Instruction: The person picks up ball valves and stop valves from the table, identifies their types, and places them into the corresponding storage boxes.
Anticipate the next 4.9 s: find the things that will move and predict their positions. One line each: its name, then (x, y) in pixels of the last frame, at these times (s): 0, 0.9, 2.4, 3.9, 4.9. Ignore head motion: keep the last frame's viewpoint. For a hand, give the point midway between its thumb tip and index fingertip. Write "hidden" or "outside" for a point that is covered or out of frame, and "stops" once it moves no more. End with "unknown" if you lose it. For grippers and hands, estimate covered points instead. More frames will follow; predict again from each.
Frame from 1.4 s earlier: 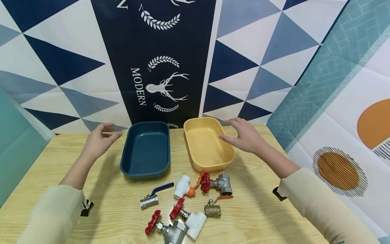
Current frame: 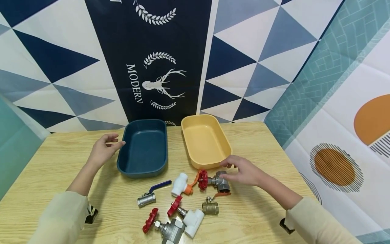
right hand: (226, 172) (223, 180) (220, 183) stops

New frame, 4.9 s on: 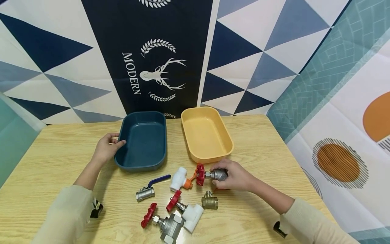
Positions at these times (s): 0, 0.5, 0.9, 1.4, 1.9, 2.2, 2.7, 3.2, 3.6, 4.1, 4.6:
metal stop valve with red handwheel: (213, 175) (207, 170) (201, 161) (194, 154) (189, 147) (186, 142) (179, 134) (172, 129) (167, 127) (166, 125) (162, 123)
right hand: (218, 177) (213, 173) (207, 165) (199, 157) (195, 151) (192, 145) (185, 137) (177, 131) (173, 129) (172, 126) (169, 125)

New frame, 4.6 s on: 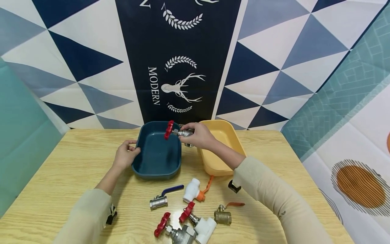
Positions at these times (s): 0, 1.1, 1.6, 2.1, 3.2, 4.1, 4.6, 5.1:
metal stop valve with red handwheel: (180, 133) (173, 132) (171, 131) (169, 131) (165, 131) (162, 132) stops
right hand: (187, 135) (180, 133) (178, 132) (176, 132) (171, 131) (169, 133) stops

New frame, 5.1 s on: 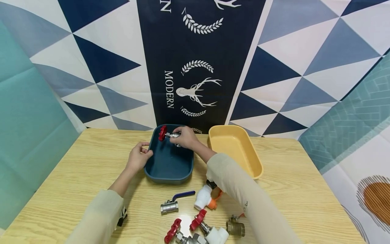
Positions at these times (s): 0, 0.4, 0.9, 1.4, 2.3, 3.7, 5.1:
right hand: (179, 137) (178, 138) (177, 137) (176, 137) (176, 138) (175, 141) (188, 142)

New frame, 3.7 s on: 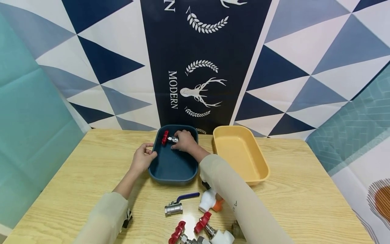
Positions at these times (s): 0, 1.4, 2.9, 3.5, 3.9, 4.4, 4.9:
right hand: (179, 141) (192, 143) (205, 160) (210, 168) (214, 175) (221, 189) (225, 201)

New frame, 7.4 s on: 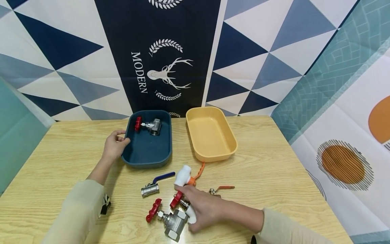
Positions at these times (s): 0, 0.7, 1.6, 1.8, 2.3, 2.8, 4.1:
white plastic stop valve with red handwheel: (188, 207) (186, 202) (187, 186) (187, 184) (186, 180) (184, 173) (183, 163)
right hand: (188, 206) (189, 201) (189, 183) (188, 181) (189, 176) (187, 170) (185, 159)

